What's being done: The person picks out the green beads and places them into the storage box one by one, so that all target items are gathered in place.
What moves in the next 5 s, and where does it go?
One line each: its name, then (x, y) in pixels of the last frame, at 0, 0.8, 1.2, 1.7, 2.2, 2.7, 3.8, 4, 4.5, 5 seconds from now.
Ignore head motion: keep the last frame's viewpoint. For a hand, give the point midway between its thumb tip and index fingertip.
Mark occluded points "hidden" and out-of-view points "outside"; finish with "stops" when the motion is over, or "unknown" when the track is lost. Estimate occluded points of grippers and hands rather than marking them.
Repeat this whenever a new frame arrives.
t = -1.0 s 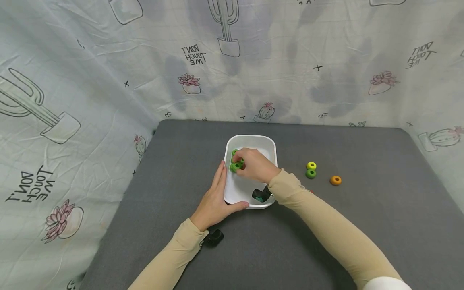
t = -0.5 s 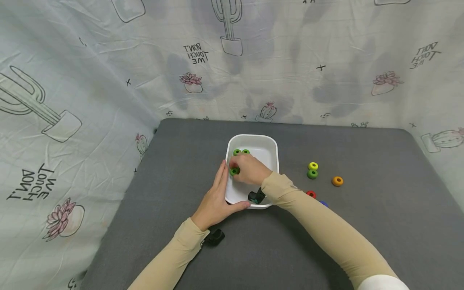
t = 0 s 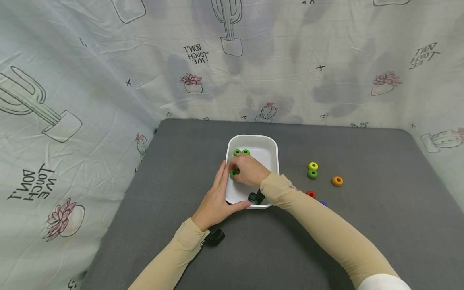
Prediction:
right hand: (229, 174) (243, 163) (255, 165) (274, 170) (293, 172) (304, 173) (306, 178) (306, 179) (305, 182) (302, 177)

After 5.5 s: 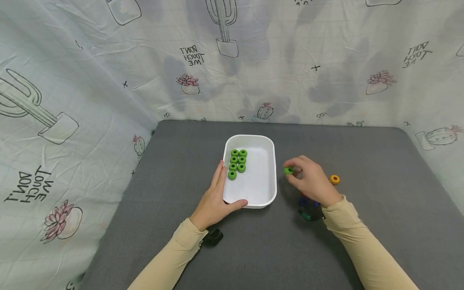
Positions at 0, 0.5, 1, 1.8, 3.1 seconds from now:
green bead: (289, 171) (271, 168) (254, 165) (241, 168) (240, 174)
right hand: (284, 173) (267, 170) (250, 167) (237, 170) (245, 159)

